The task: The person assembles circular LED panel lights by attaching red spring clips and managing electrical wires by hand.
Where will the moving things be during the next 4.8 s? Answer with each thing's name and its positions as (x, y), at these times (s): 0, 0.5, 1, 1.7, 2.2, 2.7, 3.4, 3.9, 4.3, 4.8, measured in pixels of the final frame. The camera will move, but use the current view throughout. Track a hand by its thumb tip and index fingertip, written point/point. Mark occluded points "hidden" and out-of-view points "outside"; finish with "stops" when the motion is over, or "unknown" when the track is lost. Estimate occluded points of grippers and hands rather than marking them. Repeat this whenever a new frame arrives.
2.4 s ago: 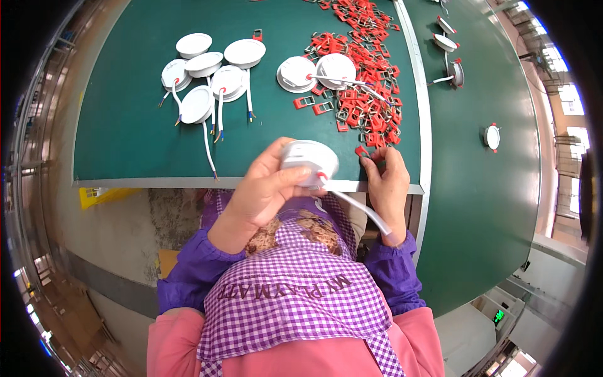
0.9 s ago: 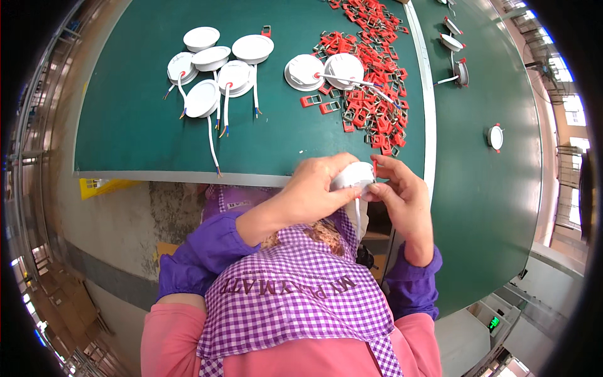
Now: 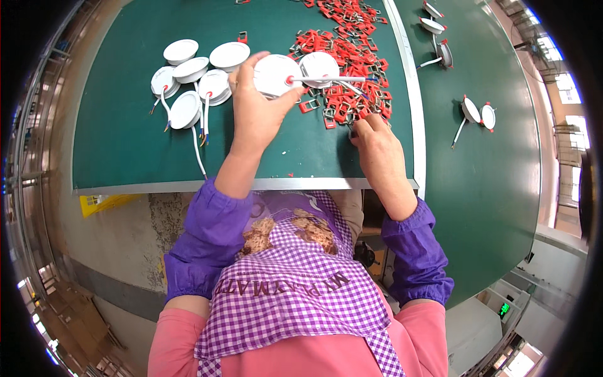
round white LED panel light with wire: (277, 76) (316, 151) (318, 156) (317, 156) (310, 184) (297, 178) (292, 159) (290, 154) (295, 156) (301, 157)
red spring clip: (359, 121) (358, 129) (342, 143) (346, 143) (337, 169) (289, 150) (275, 161) (273, 157) (280, 161) (286, 162)
red spring clip: hidden hidden hidden hidden hidden (366, 127) (333, 148) (330, 151) (334, 144) (339, 145)
left hand: (300, 91)/(267, 56) (323, 154)/(315, 116) (328, 161)/(320, 132) (330, 163)/(323, 136) (318, 193)/(320, 165) (287, 159)/(290, 143) (302, 163)/(292, 147) (305, 158)/(291, 141) (312, 163)/(303, 140) (317, 165)/(310, 145)
right hand: (359, 138)/(360, 133) (364, 133)/(362, 123) (349, 162)/(350, 153) (350, 164)/(350, 155) (333, 189)/(340, 165) (362, 134)/(370, 130) (338, 155)/(345, 144) (332, 167)/(336, 156) (335, 159)/(338, 154) (336, 162)/(340, 157)

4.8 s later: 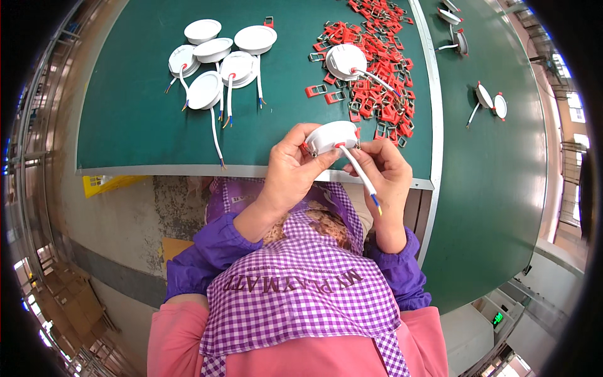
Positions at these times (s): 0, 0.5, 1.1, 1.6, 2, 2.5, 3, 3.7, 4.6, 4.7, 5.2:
round white LED panel light with wire: (332, 139) (366, 154) (495, 104) stops
round white LED panel light with wire: (346, 62) (346, 62) (345, 58) (329, 104) (329, 135) (326, 137) (330, 138) (326, 148) (314, 149) (317, 148) (315, 135)
red spring clip: (305, 148) (333, 157) hidden hidden hidden hidden hidden hidden hidden hidden hidden
red spring clip: (358, 136) (386, 149) hidden hidden hidden hidden hidden hidden hidden hidden hidden
red spring clip: hidden hidden (389, 137) (378, 130) (372, 121) (352, 127) (354, 127) (354, 139) (316, 142) (310, 142) (289, 145)
red spring clip: hidden hidden hidden hidden hidden hidden hidden hidden (392, 129) (390, 130) (345, 133)
left hand: (336, 153)/(331, 133) (364, 174)/(365, 148) (351, 70)/(345, 36) (349, 118)/(329, 78) (331, 142)/(324, 110) (336, 144)/(329, 125) (340, 144)/(334, 125) (332, 161)/(332, 136) (297, 134)/(303, 125) (300, 139)/(307, 130) (318, 141)/(307, 127)
right hand: (354, 153)/(358, 148) (379, 167)/(383, 141) (398, 137)/(402, 132) (375, 137)/(382, 123) (378, 126)/(378, 119) (358, 146)/(360, 138) (359, 148)/(361, 140) (351, 158)/(363, 126) (389, 135)/(393, 124) (389, 136)/(390, 125) (347, 147)/(353, 140)

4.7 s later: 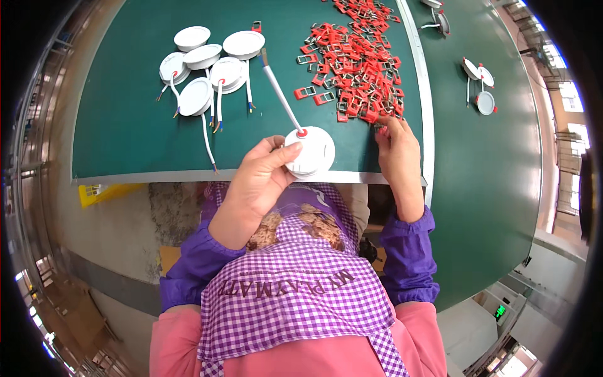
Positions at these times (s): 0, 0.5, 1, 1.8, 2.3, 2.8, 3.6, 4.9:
round white LED panel light with wire: (309, 152) (300, 140) (301, 140) (454, 123) (492, 175) stops
round white LED panel light with wire: (243, 44) (243, 44) (243, 44) (243, 44) (246, 41) (297, 76) (315, 133) (329, 136)
red spring clip: (302, 146) (281, 149) (285, 149) hidden hidden hidden hidden hidden
red spring clip: (383, 130) (337, 136) (336, 132) (437, 106) hidden hidden hidden hidden
red spring clip: hidden hidden hidden hidden (376, 157) (376, 157) (376, 157) (360, 134)
left hand: (292, 143)/(298, 134) (310, 145)/(299, 131) (317, 150)/(310, 127) (315, 89)/(317, 50) (250, 51)/(252, 33) (285, 82)/(279, 65) (301, 131)/(302, 122) (334, 149)/(325, 124)
right hand: (381, 136)/(382, 125) (339, 149)/(345, 142) (337, 150)/(342, 143) (455, 144)/(454, 137) (393, 129)/(406, 119) (373, 122)/(379, 113) (386, 156)/(396, 149) (355, 152)/(360, 143)

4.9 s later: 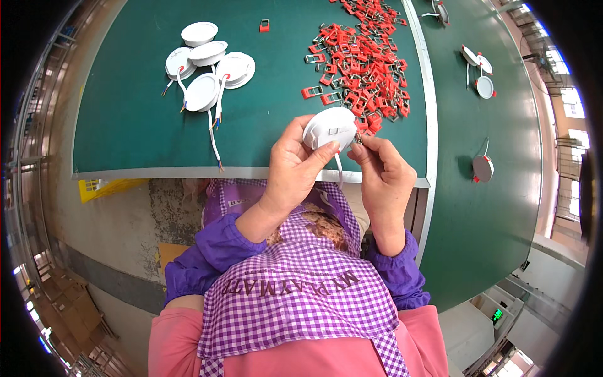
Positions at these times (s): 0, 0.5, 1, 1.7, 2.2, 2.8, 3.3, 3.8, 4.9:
round white LED panel light with wire: (331, 131) (332, 133) (333, 153) (336, 145) (337, 157) (334, 155) (343, 175) (458, 137) (495, 118)
round white LED panel light with wire: (236, 70) (236, 70) (236, 70) (236, 70) (236, 70) (236, 70) (236, 70) (236, 70) (325, 142)
red spring clip: (361, 131) (356, 130) (349, 148) (323, 157) (303, 164) (301, 157) (316, 174) hidden hidden
red spring clip: hidden hidden hidden (366, 140) (367, 142) (353, 148) (373, 166) hidden hidden
left hand: (336, 145)/(327, 120) (333, 147)/(328, 121) (322, 165)/(320, 142) (321, 159)/(321, 133) (333, 163)/(332, 140) (331, 166)/(331, 144) (341, 189)/(345, 169) (297, 105)/(308, 61) (335, 141)/(325, 119)
right hand: (356, 148)/(361, 140) (354, 144)/(357, 142) (344, 159)/(347, 142) (368, 151)/(371, 142) (370, 154)/(375, 149) (353, 163)/(357, 158) (364, 188)/(377, 151) (463, 161)/(460, 152) (382, 144)/(385, 128)

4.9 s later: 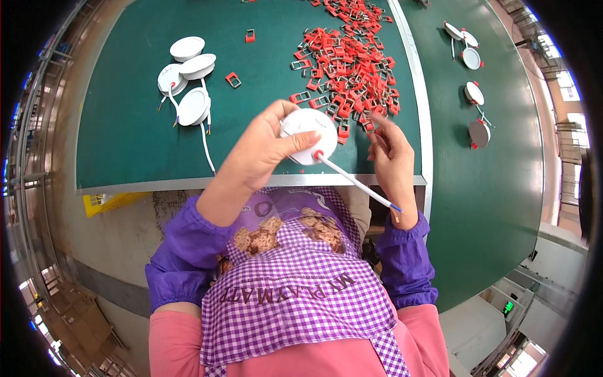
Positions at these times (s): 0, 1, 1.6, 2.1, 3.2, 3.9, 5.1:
round white LED panel light with wire: (309, 136) (318, 165) (318, 164) (319, 177) (287, 164) (303, 171) (292, 169)
red spring clip: (368, 126) (346, 147) (342, 153) (346, 162) hidden hidden (281, 171)
red spring clip: hidden hidden hidden hidden (350, 125) (349, 140) (335, 145)
left hand: (317, 134)/(309, 115) (330, 169)/(322, 146) (329, 170)/(324, 149) (329, 187)/(328, 162) (263, 152)/(280, 139) (297, 167)/(300, 155) (313, 175)/(307, 150)
right hand: (370, 137)/(371, 121) (350, 162)/(353, 156) (346, 172)/(348, 166) (343, 181)/(354, 161) (349, 139)/(356, 123) (356, 127)/(361, 119) (334, 164)/(343, 149)

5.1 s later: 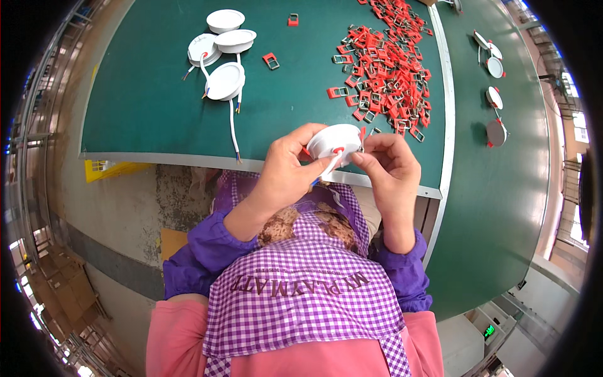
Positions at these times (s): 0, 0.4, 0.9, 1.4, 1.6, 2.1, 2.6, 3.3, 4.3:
round white LED panel light with wire: (334, 145) (349, 171) (486, 157) (504, 140) stops
round white LED panel light with wire: (225, 81) (225, 81) (225, 81) (229, 79) (217, 84) (333, 130) (333, 131) (335, 132) (367, 121)
red spring clip: (306, 153) (322, 172) hidden hidden hidden hidden hidden hidden hidden
red spring clip: (363, 136) (382, 162) hidden hidden hidden hidden hidden hidden hidden
red spring clip: hidden (378, 140) (378, 140) (377, 142) (375, 138) (369, 120) (366, 129) (362, 135) hidden
left hand: (338, 161)/(334, 136) (353, 187)/(357, 167) (286, 114)/(286, 75) (236, 92)/(234, 65) (229, 92)/(216, 70) (321, 132)/(318, 115) (335, 134)/(327, 121) (348, 141)/(334, 120) (348, 156)/(346, 120)
right hand: (359, 154)/(370, 141) (370, 186)/(381, 152) (487, 173)/(484, 168) (391, 148)/(382, 136) (385, 147)/(383, 141) (370, 131)/(375, 128) (368, 145)/(372, 137) (362, 146)/(366, 140) (377, 135)/(370, 130)

